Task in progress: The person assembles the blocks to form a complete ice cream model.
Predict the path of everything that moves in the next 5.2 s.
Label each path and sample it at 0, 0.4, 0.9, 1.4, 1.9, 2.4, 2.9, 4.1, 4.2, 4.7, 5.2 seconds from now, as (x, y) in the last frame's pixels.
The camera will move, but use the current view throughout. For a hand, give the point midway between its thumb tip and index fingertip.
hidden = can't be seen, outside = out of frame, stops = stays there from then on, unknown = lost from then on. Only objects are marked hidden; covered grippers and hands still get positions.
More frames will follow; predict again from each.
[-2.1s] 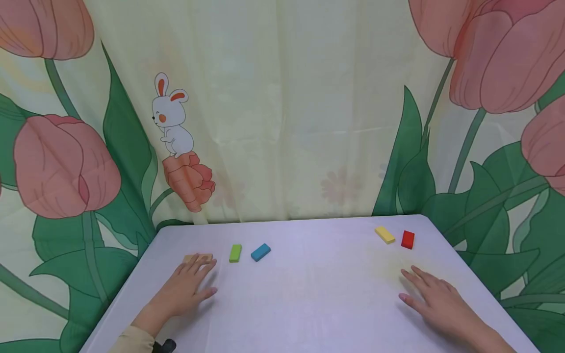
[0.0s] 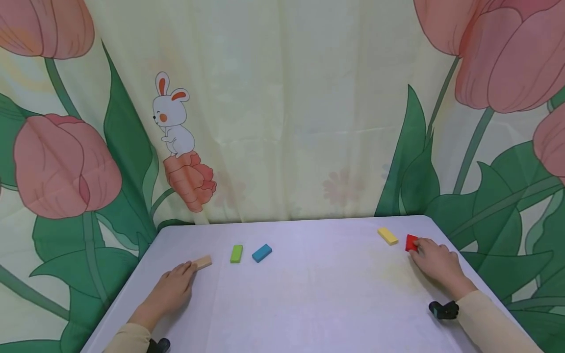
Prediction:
long plain wooden block: (200, 264) (203, 274) (213, 281) (214, 286) (225, 291) (248, 300) (268, 303) (302, 307) (304, 307) (310, 307) (315, 306)
red block: (412, 243) (413, 249) (410, 250) (404, 253) (398, 255) (393, 256) (378, 256) (348, 260) (345, 260) (332, 263) (324, 266)
left hand: (195, 276) (203, 286) (219, 305) (213, 291) (226, 301) (247, 311) (269, 313) (306, 320) (308, 320) (314, 319) (319, 320)
right hand: (419, 252) (421, 255) (419, 257) (413, 259) (407, 259) (402, 260) (388, 258) (357, 260) (354, 260) (341, 263) (333, 265)

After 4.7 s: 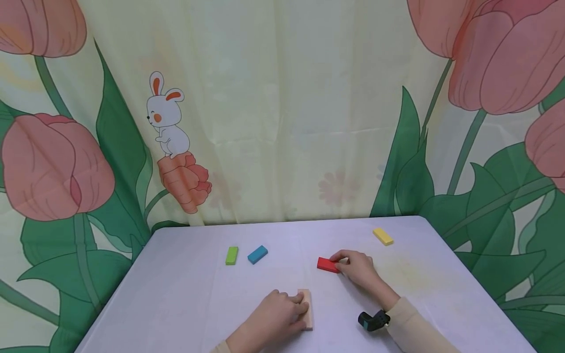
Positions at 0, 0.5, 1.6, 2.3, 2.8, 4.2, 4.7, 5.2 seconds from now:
red block: (328, 265) (320, 267) (309, 276) (309, 276) (310, 278) (310, 285) stops
left hand: (310, 321) (315, 322) (319, 321) (305, 281) (306, 286) (308, 298) (322, 314) (322, 316)
right hand: (337, 264) (329, 266) (317, 274) (320, 274) (321, 276) (321, 282) stops

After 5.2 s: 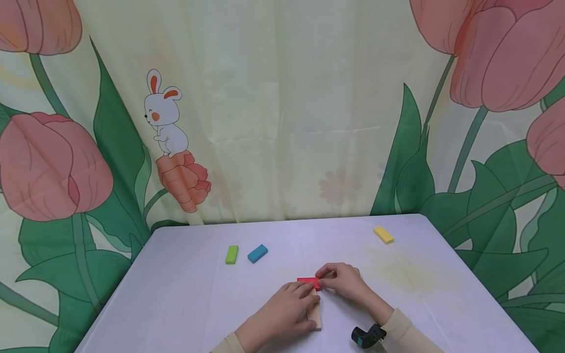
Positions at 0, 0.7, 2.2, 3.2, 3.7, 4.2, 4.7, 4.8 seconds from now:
yellow block: (383, 234) (383, 234) (383, 234) (380, 234) (368, 238) (355, 241) (342, 245) (340, 246)
right hand: (321, 282) (349, 264) (393, 244) (391, 243) (383, 244) (368, 245) (355, 248) (353, 249)

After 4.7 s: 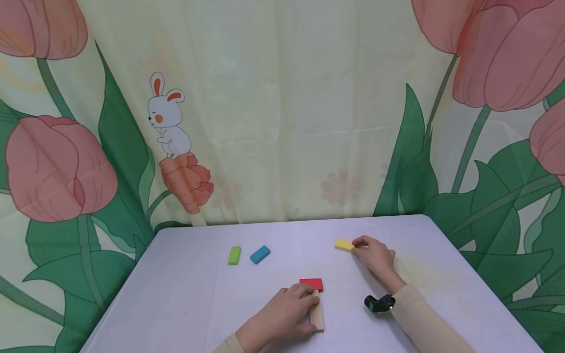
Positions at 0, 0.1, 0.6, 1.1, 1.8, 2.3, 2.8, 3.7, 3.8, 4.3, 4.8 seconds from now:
yellow block: (344, 245) (342, 246) (328, 251) (317, 257) (310, 262) (307, 264) (307, 265) (307, 265) (307, 265) (307, 268) (308, 271)
left hand: (323, 320) (323, 320) (323, 320) (323, 319) (323, 319) (323, 319) (313, 288) (300, 270) stops
right hand: (358, 248) (355, 249) (341, 253) (330, 258) (322, 263) (320, 265) (326, 260) (325, 262) (325, 263) (325, 266) (326, 268)

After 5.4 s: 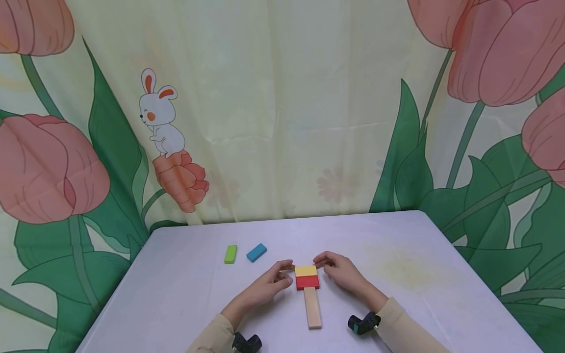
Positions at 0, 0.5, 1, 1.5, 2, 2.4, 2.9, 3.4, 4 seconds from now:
left hand: (297, 272) (297, 272) (297, 272) (296, 272) (290, 267) (274, 255) (260, 252) (257, 257) (260, 258)
right hand: (322, 267) (318, 269) (312, 288) (311, 298) stops

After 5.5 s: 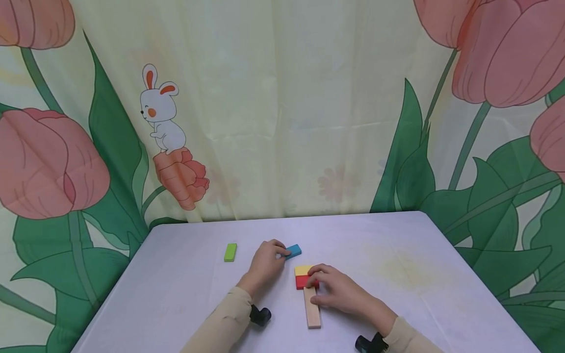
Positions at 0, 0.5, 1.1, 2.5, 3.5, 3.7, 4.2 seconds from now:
blue block: (292, 252) (298, 254) (303, 258) stops
left hand: (290, 258) (296, 260) (300, 263) (294, 259) (295, 266) (292, 266) (274, 259)
right hand: (310, 297) (310, 298) (310, 297) (319, 264) (317, 270) (314, 275) (310, 293)

